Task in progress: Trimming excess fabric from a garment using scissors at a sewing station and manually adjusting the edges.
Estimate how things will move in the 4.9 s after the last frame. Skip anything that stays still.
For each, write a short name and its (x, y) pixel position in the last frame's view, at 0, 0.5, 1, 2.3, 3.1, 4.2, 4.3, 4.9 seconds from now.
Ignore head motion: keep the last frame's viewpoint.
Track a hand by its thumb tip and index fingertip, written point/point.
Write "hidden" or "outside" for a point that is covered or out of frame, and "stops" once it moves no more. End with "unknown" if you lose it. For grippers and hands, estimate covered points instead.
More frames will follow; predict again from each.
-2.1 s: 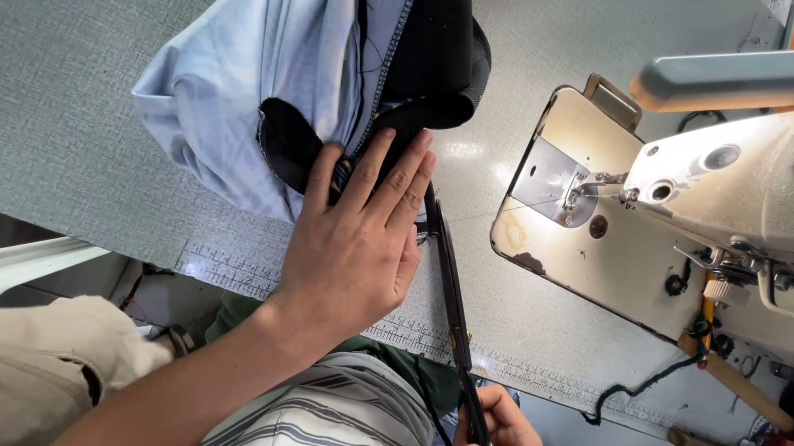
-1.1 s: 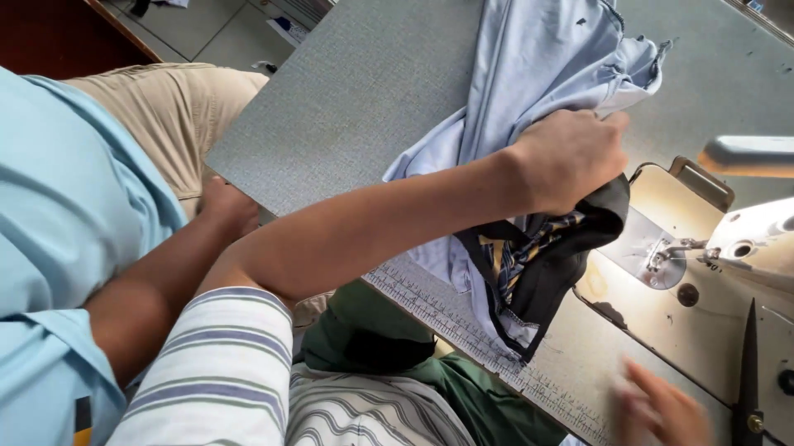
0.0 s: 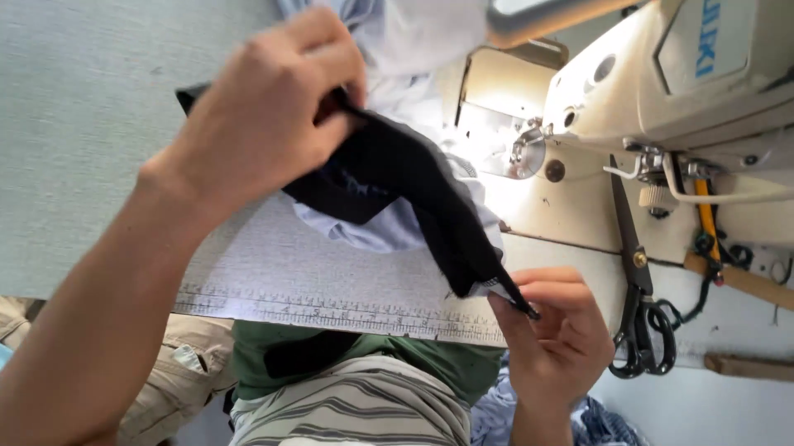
light blue shirt with black collar: (397, 136) (379, 150) (388, 154) (386, 163) (383, 160) (385, 162) (389, 155) (372, 152)
black tailor's scissors: (639, 259) (639, 259) (634, 263) (571, 374) (569, 357) (570, 350) (566, 349) (563, 340)
left hand: (345, 116)/(364, 94) (289, 186)/(294, 158) (440, 283)/(433, 257) (468, 328)/(462, 295) (469, 326)/(463, 292) (481, 322)/(484, 293) (482, 322)/(488, 296) (416, 283)/(407, 246)
right hand: (487, 298)/(523, 283) (532, 328)/(534, 311) (614, 355)/(645, 320) (557, 395)/(594, 397) (558, 374)/(594, 373) (565, 370)/(596, 364) (567, 369)/(594, 366) (570, 373)/(593, 357)

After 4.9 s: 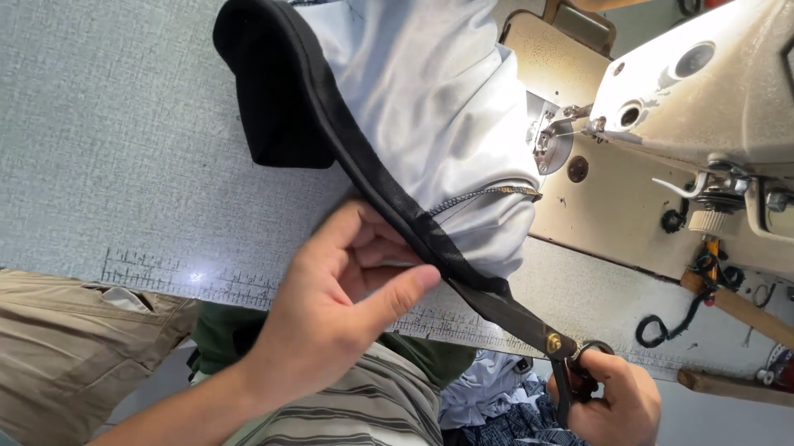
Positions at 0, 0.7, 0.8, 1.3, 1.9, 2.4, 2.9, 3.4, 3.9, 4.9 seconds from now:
light blue shirt with black collar: (403, 124) (420, 125) (421, 126) (423, 122) (428, 122) (431, 128) (423, 117) (429, 119) (427, 129) (451, 109)
black tailor's scissors: (555, 342) (566, 338) (567, 340) (572, 353) (568, 349) (557, 347) (539, 334) (541, 332) (544, 334) (619, 395)
left hand: (439, 287)/(429, 241) (474, 303)/(467, 260) (477, 305)/(469, 260) (480, 312)/(474, 269) (483, 311)/(468, 290) (484, 318)/(474, 295) (413, 252)/(393, 218) (428, 268)/(413, 231) (435, 279)/(413, 240) (469, 276)/(454, 256)
right hand: (556, 375)/(583, 363) (563, 369)/(591, 357) (562, 368)/(593, 362) (564, 372)/(598, 374) (559, 382)/(588, 381) (551, 381)/(581, 378) (557, 390)/(568, 369) (531, 367)/(573, 361) (542, 377)/(570, 364) (577, 432)/(598, 433)

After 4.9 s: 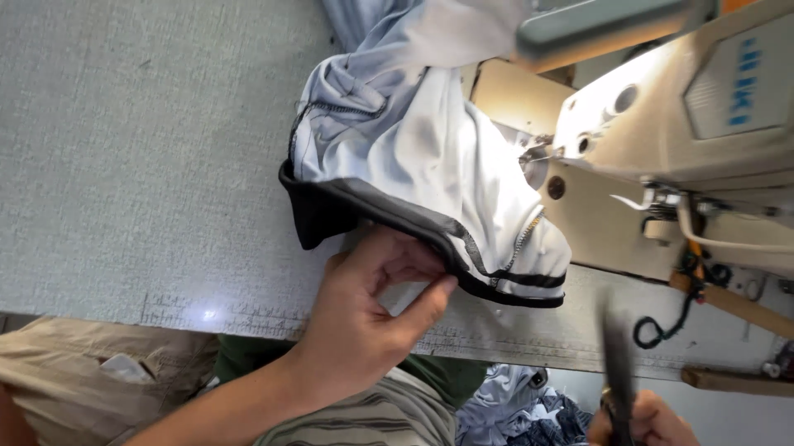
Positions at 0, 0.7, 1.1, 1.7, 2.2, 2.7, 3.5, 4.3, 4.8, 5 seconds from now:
light blue shirt with black collar: (422, 149) (465, 143) (404, 126) (415, 149) (377, 168) (367, 197) (358, 212) (358, 219) stops
black tailor's scissors: (615, 390) (622, 290) (516, 323) (556, 286) (535, 315) (574, 328) (552, 384) (542, 364) (547, 367) (539, 366)
left hand: (452, 288)/(437, 271) (381, 292)/(386, 247) (307, 192)/(332, 160) (353, 118)/(342, 99) (209, 114)/(242, 91) (407, 344)/(412, 322) (406, 350)/(388, 314) (409, 366)/(389, 332) (417, 363)/(391, 325) (417, 365)/(394, 333)
right hand: (580, 429)/(599, 429) (545, 320)/(593, 329) (482, 345)/(507, 344) (504, 326)/(535, 326) (498, 337)/(529, 346) (531, 362)/(568, 361) (544, 418)/(582, 410) (527, 392)/(572, 382) (537, 393)/(576, 389) (530, 391)/(568, 387)

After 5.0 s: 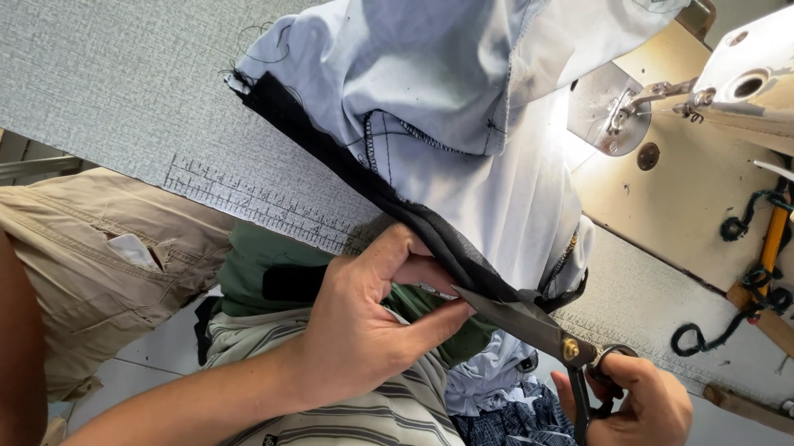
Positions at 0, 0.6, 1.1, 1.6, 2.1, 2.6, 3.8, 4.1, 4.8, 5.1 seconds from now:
black tailor's scissors: (569, 349) (566, 337) (554, 331) (559, 335) (556, 333) (554, 333) (563, 326) (555, 323) (542, 324) (548, 319)
left hand: (478, 309)/(462, 267) (402, 233)/(394, 202) (425, 260)/(404, 221) (434, 280)/(417, 242) (445, 289)/(416, 252) (390, 246)/(392, 224) (413, 264)/(421, 260) (411, 268)/(432, 267) (405, 276)/(429, 263) (415, 272)/(433, 265)
right hand: (554, 371)/(598, 377) (568, 362)/(591, 366) (545, 348)/(583, 355) (552, 349)/(586, 359) (558, 357)/(580, 354) (548, 350)/(582, 361) (562, 344)/(594, 350) (553, 341)/(583, 343) (536, 349)/(567, 350) (540, 343)/(572, 349)

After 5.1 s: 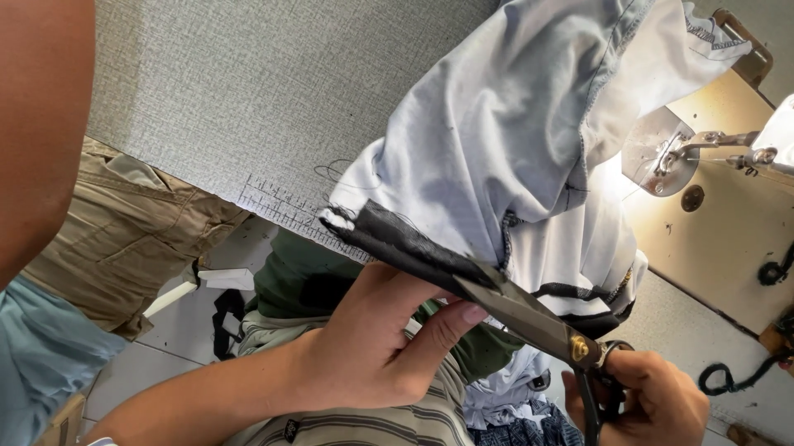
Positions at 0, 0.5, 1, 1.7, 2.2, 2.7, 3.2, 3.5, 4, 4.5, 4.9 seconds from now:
light blue shirt with black collar: (524, 180) (522, 178) (519, 171) (509, 168) (502, 163) (528, 160) (547, 171) (555, 175) (561, 184) (580, 189) (590, 197)
black tailor's scissors: (578, 348) (578, 345) (592, 354) (577, 340) (572, 340) (573, 330) (575, 325) (576, 332) (570, 344) (571, 366) (577, 371)
left hand: (474, 306)/(489, 300) (480, 307)/(488, 310) (483, 302)/(491, 290) (454, 307)/(461, 293) (377, 224)/(387, 198) (399, 250)/(402, 251) (425, 271)/(434, 267) (435, 277)/(442, 272) (443, 287)/(436, 296) (450, 297)/(472, 289) (451, 311)/(469, 333)
right hand: (569, 372)/(603, 381) (568, 367)/(603, 373) (574, 379)/(612, 378) (582, 367)/(609, 381) (571, 367)/(609, 375) (562, 346)/(610, 352) (568, 349)/(610, 352) (563, 350)/(608, 362) (566, 358)/(601, 377) (593, 394)/(585, 398) (574, 394)/(600, 409)

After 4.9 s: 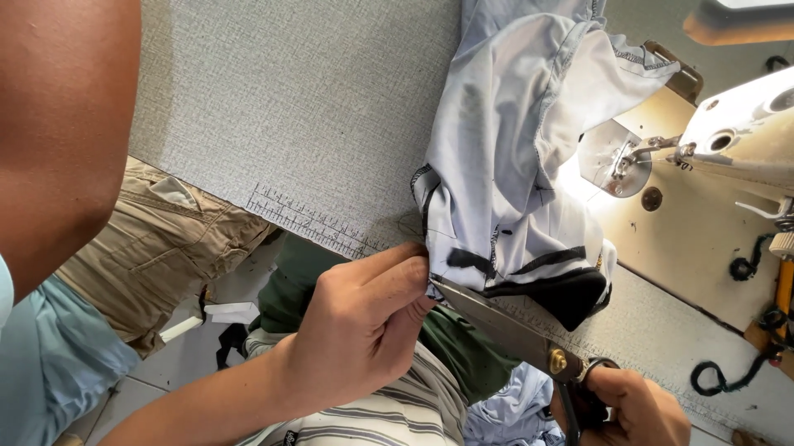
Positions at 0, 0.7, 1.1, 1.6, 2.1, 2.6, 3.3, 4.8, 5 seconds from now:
light blue shirt with black collar: (524, 173) (535, 222) outside (523, 149) (531, 140) (577, 149) (564, 136) (544, 142) (543, 144)
black tailor's scissors: (558, 361) (657, 389) (723, 348) (764, 305) stops
left hand: (420, 278)/(436, 296) (416, 317)/(407, 314) outside (728, 344)/(766, 300) (610, 315)/(630, 292) (696, 382)/(691, 380) (665, 349)/(646, 368) (658, 355)/(628, 378) (660, 351)/(630, 374)
right hand: (559, 386)/(584, 398) (599, 437)/(622, 444) (685, 413)/(710, 410) (637, 332)/(634, 311) (658, 333)/(656, 310) (688, 353)/(703, 310) (668, 352)/(704, 308) (674, 346)/(678, 315) (665, 349)/(674, 314)

